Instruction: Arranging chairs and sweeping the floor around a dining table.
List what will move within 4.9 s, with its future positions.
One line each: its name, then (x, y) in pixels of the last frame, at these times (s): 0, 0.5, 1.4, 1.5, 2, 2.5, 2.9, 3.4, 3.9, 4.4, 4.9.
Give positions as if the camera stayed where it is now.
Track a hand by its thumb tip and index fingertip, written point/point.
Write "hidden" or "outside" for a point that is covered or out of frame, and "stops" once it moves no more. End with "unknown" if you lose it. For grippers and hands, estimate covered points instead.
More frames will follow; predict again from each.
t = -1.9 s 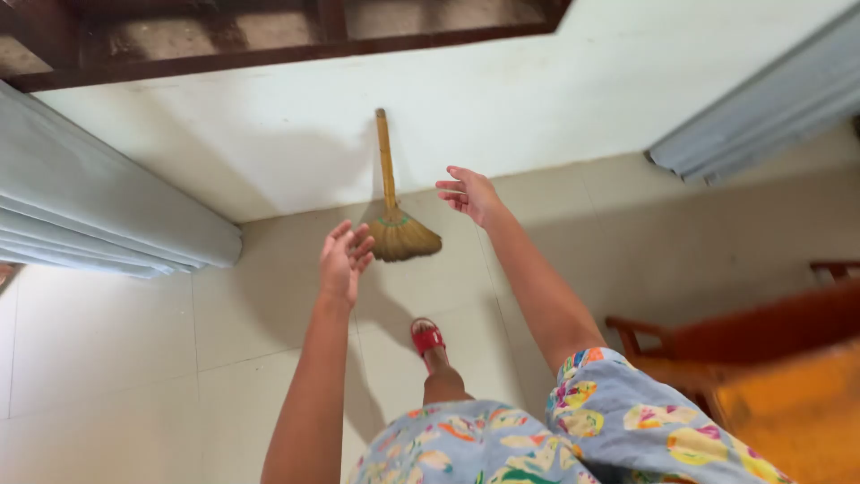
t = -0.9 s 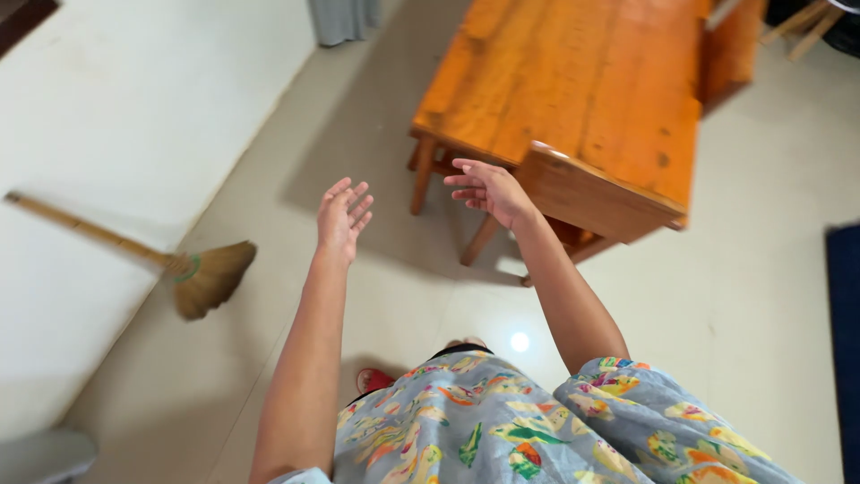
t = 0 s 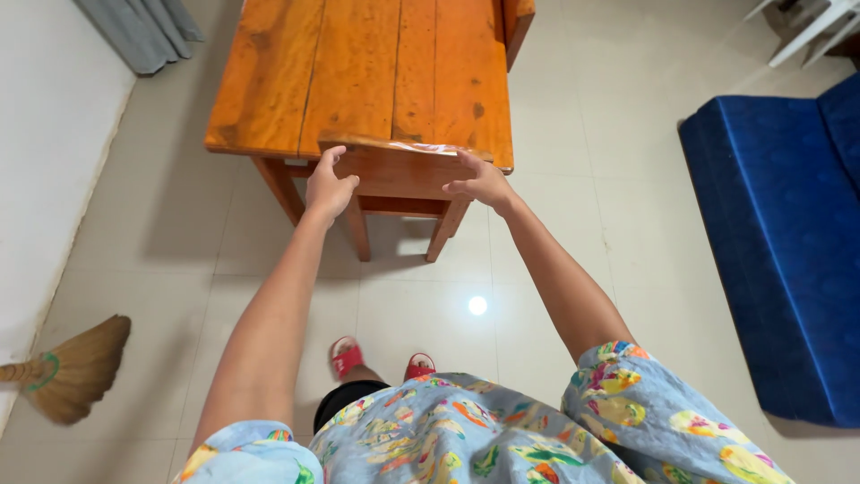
wooden chair: (406, 181) (401, 177) (410, 204) (411, 210) (417, 250) (449, 292) (488, 322) (551, 315) (605, 296) (652, 285) (689, 273)
left hand: (354, 180)/(340, 148) (351, 159)/(345, 115) (351, 222)/(357, 197) (353, 239)/(357, 211) (369, 323)/(363, 289) (448, 395)/(431, 364) (532, 437)/(507, 408) (641, 405)/(604, 389) (714, 359)/(675, 349) (768, 333)/(732, 331) (813, 310)/(783, 311)
right hand: (447, 189)/(460, 150) (451, 181)/(467, 131) (466, 203)/(467, 212) (465, 218)/(463, 227) (470, 276)/(469, 285) (521, 306)/(515, 306) (571, 320)/(558, 319) (607, 275)/(609, 285) (642, 243)/(650, 249) (683, 229)/(688, 233) (713, 217)/(714, 222)

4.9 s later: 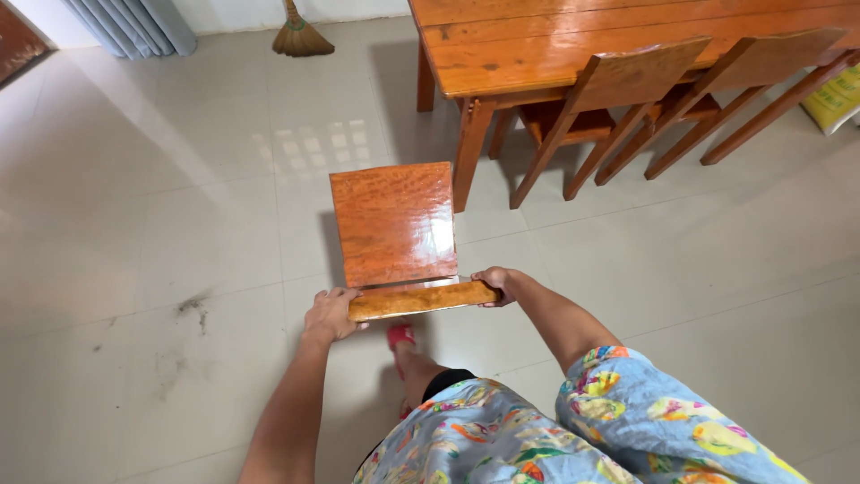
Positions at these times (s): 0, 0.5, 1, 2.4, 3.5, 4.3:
wooden chair: (399, 251) (425, 255) (478, 264) (497, 266) (513, 338) (483, 341)
left hand: (366, 329)/(359, 293) (437, 325)/(423, 290) (532, 319)/(515, 286) (548, 304)/(537, 270) (591, 461)/(593, 420) (706, 431)/(661, 388)
right hand: (472, 274)/(473, 288) (527, 262)/(525, 274) (608, 264)/(611, 273) (629, 253)/(643, 263) (687, 369)/(702, 384) (741, 367)/(710, 344)

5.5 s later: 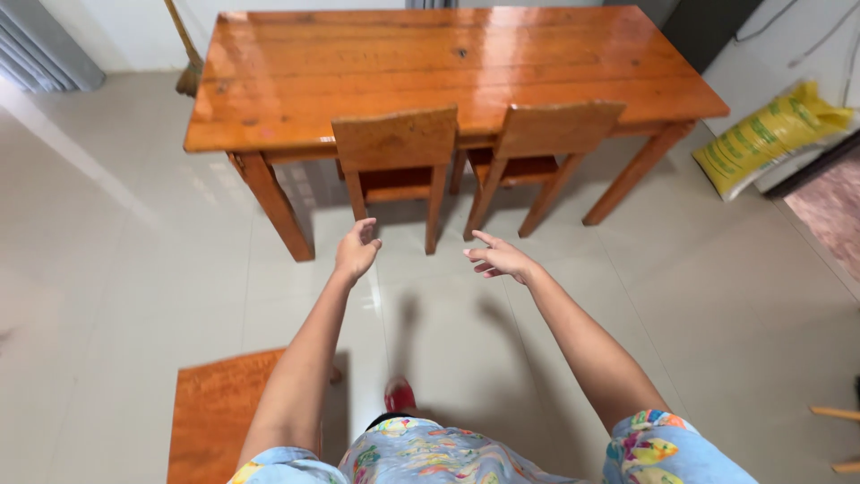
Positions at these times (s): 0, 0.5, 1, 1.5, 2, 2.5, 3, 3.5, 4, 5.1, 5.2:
wooden chair: (396, 164) (396, 164) (408, 165) (406, 169) (405, 177) (401, 191) (401, 216) (404, 250) (412, 293) (424, 394) (423, 402)
left hand: (378, 242)/(372, 219) (366, 155)/(350, 122) (372, 133)/(364, 100) (375, 140)/(371, 109) (364, 148)/(365, 130) (365, 187)/(367, 162) (365, 257)/(370, 235) (363, 309)/(372, 289) (375, 380)/(386, 356) outside outside
right hand: (466, 253)/(477, 232) (447, 157)/(461, 129) (455, 131)/(458, 93) (451, 131)/(447, 98) (450, 137)/(443, 118) (459, 169)/(439, 159) (468, 239)/(446, 222) (483, 294)/(457, 274) (508, 359)/(477, 335) outside/(506, 483) outside

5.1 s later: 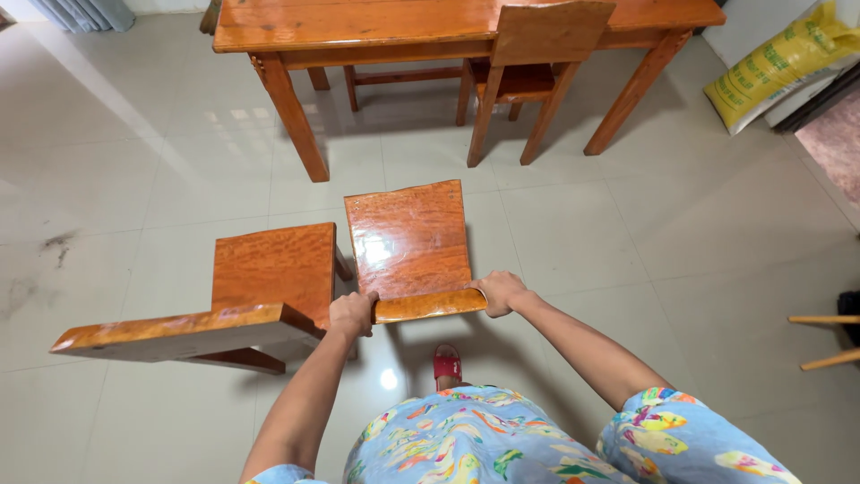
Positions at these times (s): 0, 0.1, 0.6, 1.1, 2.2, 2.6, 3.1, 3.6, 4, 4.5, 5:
wooden chair: (413, 262) (411, 270) (412, 299) (413, 273) (361, 276) stops
left hand: (368, 336)/(375, 301) (366, 344)/(374, 307) (365, 366)/(374, 326) (358, 310)/(370, 285) (539, 213)/(523, 205) (562, 170)/(550, 161) (562, 103)/(548, 91) (550, 46)/(535, 23) (541, 16)/outside (528, 24)/(520, 3) (523, 43)/(521, 34)
right hand: (498, 302)/(466, 288) (497, 312)/(468, 296) (508, 337)/(473, 317) (491, 291)/(466, 275) (599, 227)/(585, 179) (637, 190)/(631, 148) (635, 113)/(636, 79) (619, 53)/(623, 22) (606, 12)/outside (593, 25)/outside (600, 31)/(586, 25)

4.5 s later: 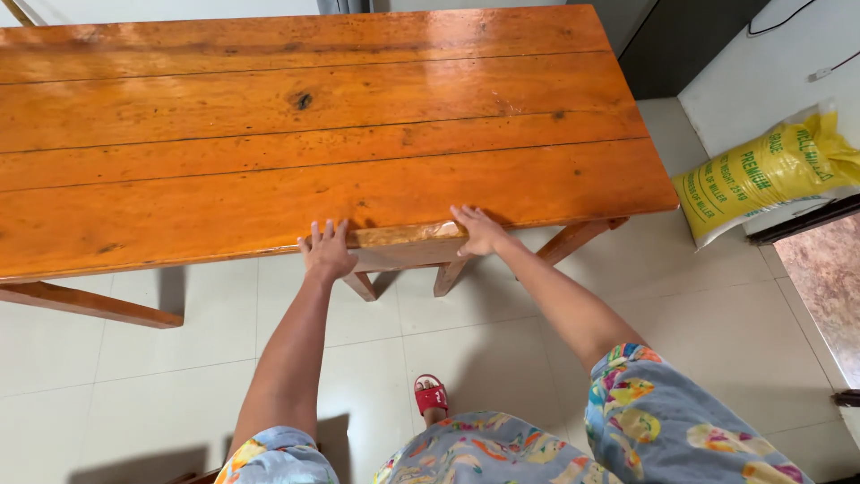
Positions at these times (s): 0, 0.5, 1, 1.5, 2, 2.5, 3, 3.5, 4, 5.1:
wooden chair: (406, 250) (402, 266) (403, 299) (402, 327) (405, 376) (405, 456) outside outside outside outside
left hand: (353, 259)/(344, 219) (341, 295)/(345, 270) (337, 369)/(351, 342) (342, 473)/(352, 443) outside outside outside outside outside outside
right hand: (459, 256)/(452, 204) (465, 280)/(447, 260) (479, 364)/(448, 334) (491, 466)/(457, 430) outside outside outside outside outside outside

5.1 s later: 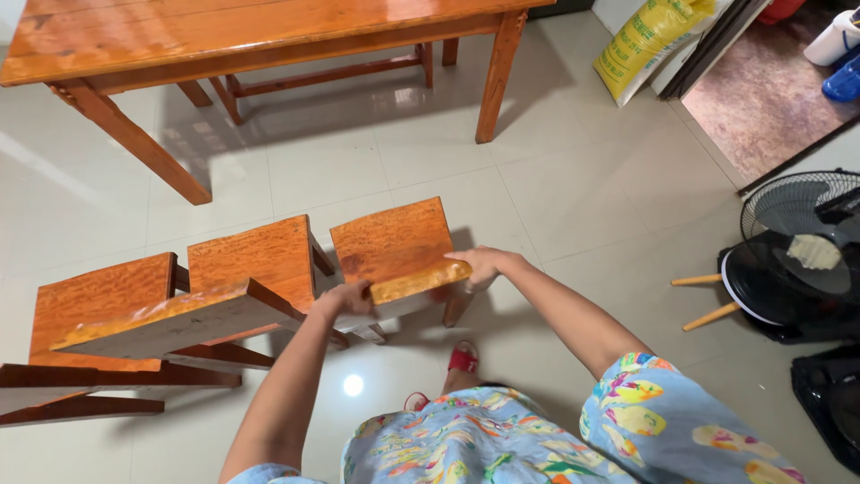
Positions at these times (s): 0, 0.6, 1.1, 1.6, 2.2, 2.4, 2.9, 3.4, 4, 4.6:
wooden chair: (399, 265) (380, 271) (380, 271) (380, 271) (380, 271) (380, 271) (380, 271) (380, 271) hidden hidden
left hand: (376, 313)/(372, 285) (464, 219)/(456, 206) (514, 181)/(501, 173) (495, 109)/(483, 107) (443, 55)/(432, 56) (417, 45)/(406, 47) (366, 25)/(353, 30) (290, 36)/(278, 43) (150, 40)/(140, 48) outside
right hand: (473, 291)/(445, 254) (527, 229)/(521, 193) (575, 179)/(565, 149) (553, 103)/(543, 80) (490, 27)/(477, 20) (460, 4)/(446, 1) outside outside outside outside

